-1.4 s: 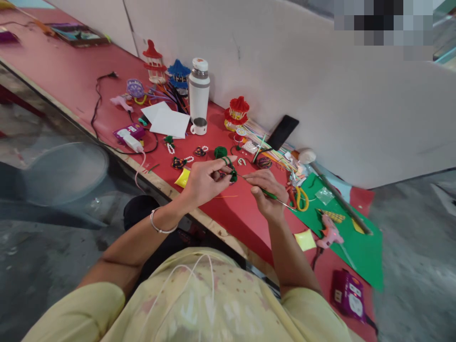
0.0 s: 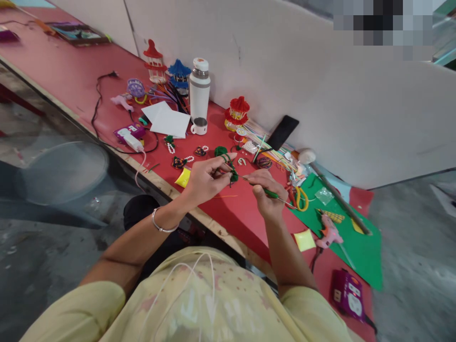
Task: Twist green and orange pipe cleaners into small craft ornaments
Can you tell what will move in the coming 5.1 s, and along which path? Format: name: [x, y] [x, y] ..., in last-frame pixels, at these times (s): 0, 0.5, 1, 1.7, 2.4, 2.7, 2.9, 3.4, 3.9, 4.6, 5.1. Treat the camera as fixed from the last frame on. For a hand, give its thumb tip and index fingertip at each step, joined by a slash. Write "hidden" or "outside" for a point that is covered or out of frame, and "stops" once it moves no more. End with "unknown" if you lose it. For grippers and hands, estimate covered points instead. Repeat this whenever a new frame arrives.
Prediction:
green-handled crochet hook: [269, 193] [267, 192] [265, 193] [268, 192] [267, 193] [259, 196] [266, 188] [254, 199] [258, 193] [269, 192] [273, 193]
left hand: [230, 176]/[236, 157] [228, 176]/[236, 162] [229, 176]/[235, 166] [230, 176]/[236, 167] [228, 177]/[235, 160] [227, 175]/[235, 157] [228, 176]/[236, 157] [233, 175]/[233, 153] [229, 175]/[232, 157] [232, 179]/[238, 161] [228, 181]/[239, 167]
right hand: [253, 187]/[248, 182] [251, 184]/[246, 179] [248, 184]/[245, 178] [251, 182]/[247, 179] [250, 183]/[246, 180] [243, 186]/[240, 182] [249, 179]/[243, 176] [237, 189]/[237, 180] [236, 190]/[236, 179] [248, 190]/[245, 182] [249, 193]/[245, 187]

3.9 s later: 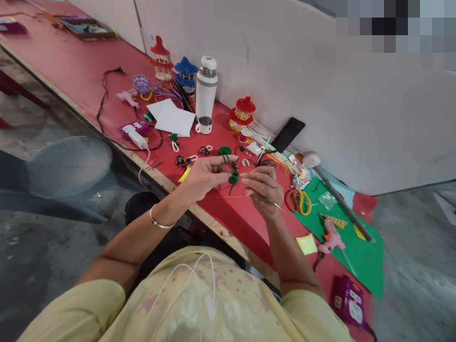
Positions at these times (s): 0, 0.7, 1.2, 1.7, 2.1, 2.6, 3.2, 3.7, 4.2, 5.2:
green-handled crochet hook: [264, 196] [276, 196] [280, 198] [277, 199] [275, 203] [277, 199] [275, 204] [278, 197] [269, 191] [251, 182]
small green crocheted yarn piece: [233, 179] [241, 180] [235, 183] [229, 188] [224, 187] [233, 187] [225, 190] [223, 190] [236, 186] [231, 172]
left hand: [235, 177]/[238, 159] [238, 181]/[243, 163] [233, 182]/[245, 168] [231, 185]/[246, 174] [228, 185]/[245, 177] [238, 184]/[245, 172] [229, 188]/[245, 177] [227, 187]/[246, 181] [242, 187]/[246, 172] [233, 171]/[233, 164]
right hand: [241, 192]/[242, 181] [254, 193]/[251, 185] [255, 196]/[251, 189] [253, 200]/[252, 194] [252, 203]/[248, 195] [256, 198]/[254, 190] [251, 205]/[248, 197] [260, 197]/[254, 192] [257, 185]/[251, 183] [233, 176]/[231, 176]

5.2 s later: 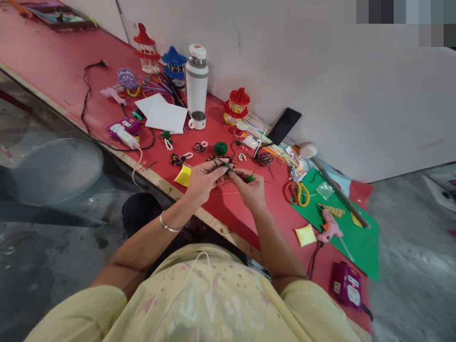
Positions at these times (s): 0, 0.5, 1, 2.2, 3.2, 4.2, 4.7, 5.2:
green-handled crochet hook: [249, 178] [251, 178] [254, 179] [256, 178] [276, 186] [273, 193] [280, 192] [280, 192]
small green crocheted yarn piece: [227, 169] [229, 171] [231, 171] [232, 177] [243, 182] [243, 199] [249, 203] [249, 203]
left hand: [229, 168]/[229, 161] [229, 169]/[228, 163] [232, 170]/[231, 166] [236, 171]/[235, 171] [245, 182]/[243, 176] [244, 199]/[246, 187] [231, 191]/[234, 187] [227, 191]/[226, 188]
right hand: [229, 173]/[227, 173] [237, 175]/[233, 172] [233, 174]/[235, 171] [236, 178]/[235, 179] [255, 181]/[252, 181] [257, 190]/[254, 186] [281, 194]/[279, 184] [299, 190]/[311, 181]

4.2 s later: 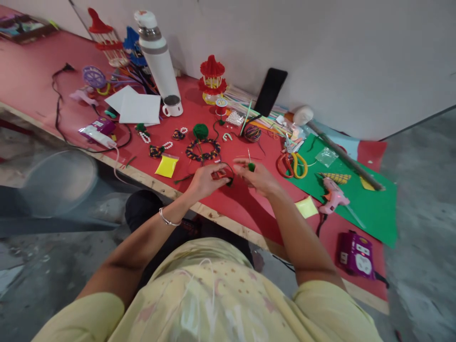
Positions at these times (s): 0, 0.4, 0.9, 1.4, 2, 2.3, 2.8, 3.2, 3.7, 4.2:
green-handled crochet hook: [252, 166] [265, 165] stops
scissors with yellow and orange handles: [291, 161] [291, 161] [295, 156] [298, 188] [235, 198] [239, 196] [244, 195] [256, 185] [291, 160] [292, 160]
left hand: [227, 180]/[228, 167] [213, 173]/[217, 169] [210, 174]/[210, 172] [211, 168]/[212, 170] [221, 165]/[216, 164] [225, 174]/[225, 158] [225, 175]/[226, 182] [228, 181]/[233, 187] [202, 163]/[205, 155] [228, 181]/[229, 182]
right hand: [235, 166]/[236, 163] [269, 168]/[266, 158] [293, 161]/[307, 148] [298, 178]/[276, 176] [236, 184]/[222, 196] [240, 183]/[227, 198] [246, 181]/[230, 196] [266, 170]/[240, 182] [288, 157]/[296, 160] [240, 169]/[238, 171]

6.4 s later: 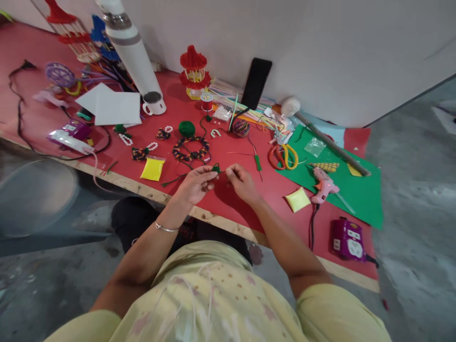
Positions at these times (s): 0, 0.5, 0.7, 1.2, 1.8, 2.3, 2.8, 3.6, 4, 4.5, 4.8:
right hand: [227, 169]/[229, 178] [223, 174]/[226, 179] [223, 175]/[224, 179] [228, 171]/[227, 168] [232, 166]/[232, 162] [226, 171]/[225, 168] [224, 173]/[223, 169] [224, 172]/[224, 169] [226, 169]/[225, 167] [228, 171]/[229, 161] [232, 167]/[230, 161]

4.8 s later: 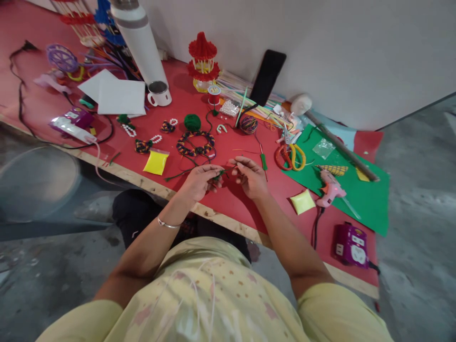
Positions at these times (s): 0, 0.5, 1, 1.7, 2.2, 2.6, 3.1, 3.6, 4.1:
small green crocheted yarn piece: [218, 176] [215, 174] [217, 174] [225, 173] [224, 172] [222, 172] [226, 171] [226, 173] [218, 176]
left hand: [221, 172]/[222, 170] [216, 171]/[212, 169] [219, 173]/[218, 170] [229, 177]/[224, 173] [226, 172]/[222, 172] [226, 172]/[220, 171] [227, 174]/[224, 171] [227, 175]/[224, 175] [224, 171]/[219, 174]
right hand: [238, 165]/[236, 158] [227, 174]/[230, 172] [227, 174]/[224, 169] [231, 172]/[229, 164] [229, 173]/[230, 162] [231, 174]/[227, 173] [229, 173]/[226, 173] [231, 169]/[230, 170] [224, 178]/[219, 170]

